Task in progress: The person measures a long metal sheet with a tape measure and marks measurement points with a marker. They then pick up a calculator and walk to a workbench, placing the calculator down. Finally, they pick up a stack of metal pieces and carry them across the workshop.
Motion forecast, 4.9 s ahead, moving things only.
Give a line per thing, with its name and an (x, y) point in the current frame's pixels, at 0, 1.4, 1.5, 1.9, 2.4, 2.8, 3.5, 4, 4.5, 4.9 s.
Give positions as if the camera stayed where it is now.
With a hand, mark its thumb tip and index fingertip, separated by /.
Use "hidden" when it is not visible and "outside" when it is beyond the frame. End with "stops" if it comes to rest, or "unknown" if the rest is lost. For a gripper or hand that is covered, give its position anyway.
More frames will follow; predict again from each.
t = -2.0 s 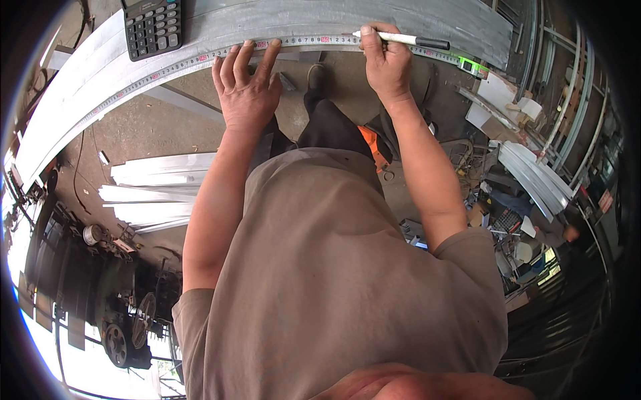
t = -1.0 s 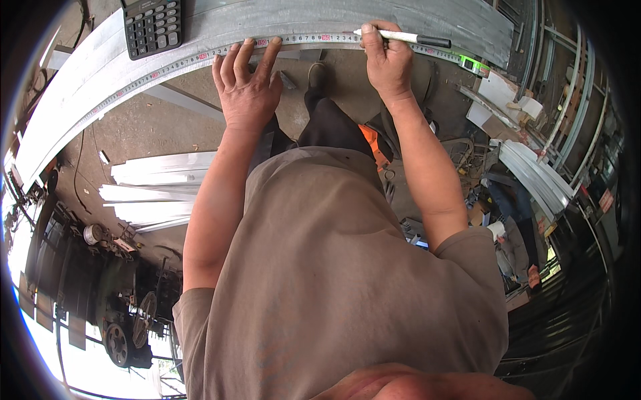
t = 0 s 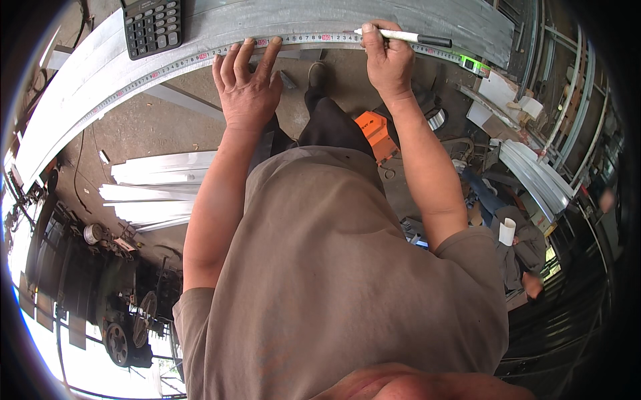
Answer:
white marker with black cap: (403, 36) (191, 70) (189, 61) outside outside outside (448, 54) (441, 50) stops
black calculator: (153, 21) (153, 21) (153, 21) (165, 12) outside outside outside stops
right hand: (363, 27)/(365, 28) (193, 61)/(175, 51) (185, 50)/(174, 35) outside outside outside (421, 40)/(414, 38) (410, 37)/(405, 36) stops

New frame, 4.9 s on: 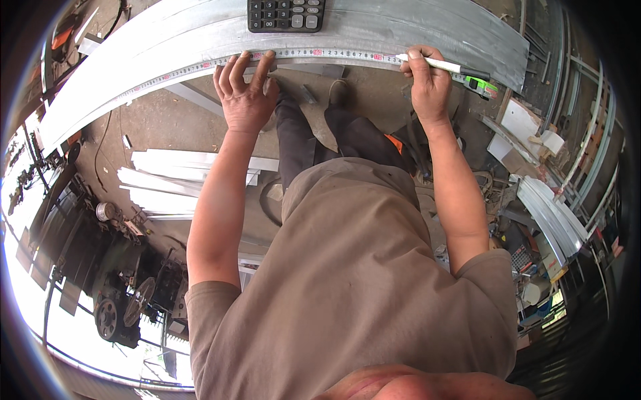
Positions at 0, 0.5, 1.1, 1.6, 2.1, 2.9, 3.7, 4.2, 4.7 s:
white marker with black cap: (444, 66) (439, 63) (438, 63) (439, 63) (438, 63) (437, 62) (444, 64) (338, 61) (340, 63)
right hand: (412, 52)/(406, 53) (406, 51)/(404, 52) (405, 50)/(403, 51) (406, 49)/(404, 51) (403, 50)/(402, 51) (401, 50)/(402, 50) (413, 48)/(409, 46) (327, 50)/(321, 34) (328, 49)/(325, 32)

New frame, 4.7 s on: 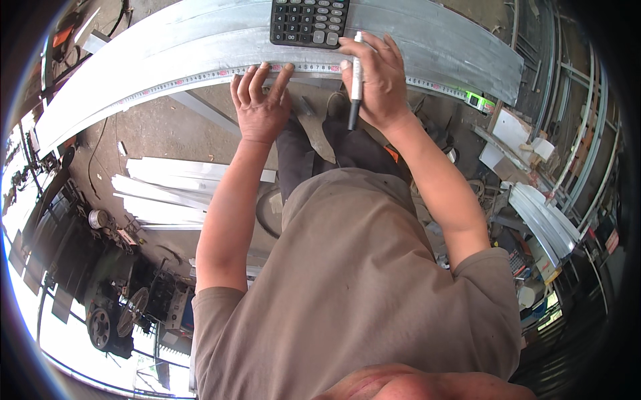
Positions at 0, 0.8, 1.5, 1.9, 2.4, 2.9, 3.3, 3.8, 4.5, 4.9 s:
white marker with black cap: (357, 80) (431, 108) (453, 114) (467, 98) (473, 98) (471, 94) stops
right hand: (346, 66)/(345, 49) (422, 87)/(429, 78) (439, 88)/(444, 80) (453, 83)/(445, 80) (448, 80)/(445, 80) (446, 78)/(442, 79) stops

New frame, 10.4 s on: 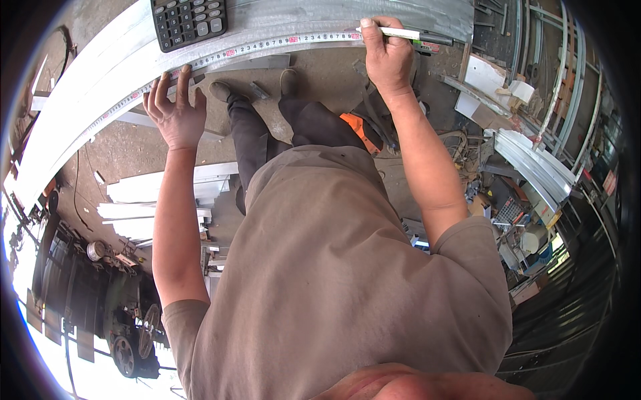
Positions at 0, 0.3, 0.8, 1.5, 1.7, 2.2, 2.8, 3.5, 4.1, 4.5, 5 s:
white marker with black cap: (404, 34) (404, 35) (340, 66) (237, 65) (238, 65) (352, 72) (364, 74) (363, 75) (367, 76) (367, 75) (400, 92)
left hand: (196, 91)/(190, 66) (197, 90)/(191, 66) (200, 90)/(194, 65) (202, 88)/(199, 65) (203, 88)/(198, 65) (200, 89)/(197, 65) (197, 95)/(192, 65) (250, 85)/(234, 50) (317, 76)/(337, 46) (318, 74)/(330, 39) (322, 69)/(331, 39)
right hand: (361, 22)/(365, 26) (364, 23)/(367, 25) (307, 40)/(311, 27) (225, 57)/(215, 37) (228, 56)/(219, 36) (343, 53)/(348, 35) (362, 57)/(362, 43) (365, 58)/(362, 42) (369, 61)/(365, 43) (370, 59)/(366, 42) (381, 69)/(388, 54)

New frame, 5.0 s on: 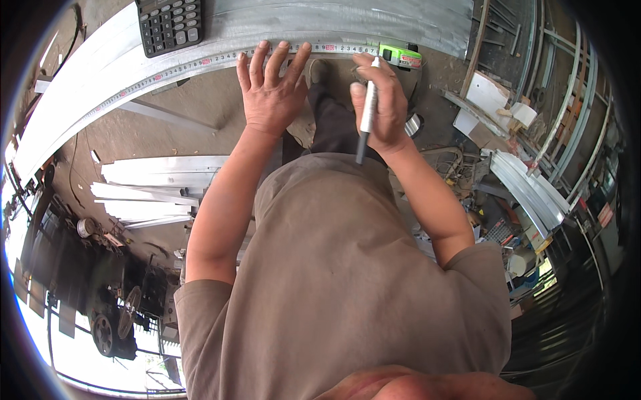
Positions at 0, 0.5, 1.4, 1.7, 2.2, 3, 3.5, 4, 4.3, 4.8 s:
white marker with black cap: (369, 108) (401, 87) (406, 77) (405, 75) (388, 66) (409, 75) (426, 78) (443, 104) (426, 80) (420, 71)
green tape measure: (401, 57) (401, 57) (398, 58) (399, 58) (399, 58) (415, 60) (424, 59) (430, 60) stops
right hand: (352, 83)/(359, 67) (377, 75)/(377, 67) (396, 69)/(401, 48) (394, 70)/(401, 47) (374, 63)/(395, 39) (399, 59)/(410, 44) (408, 62)/(428, 48) (420, 80)/(428, 61) (393, 60)/(393, 55) (384, 50)/(389, 50)

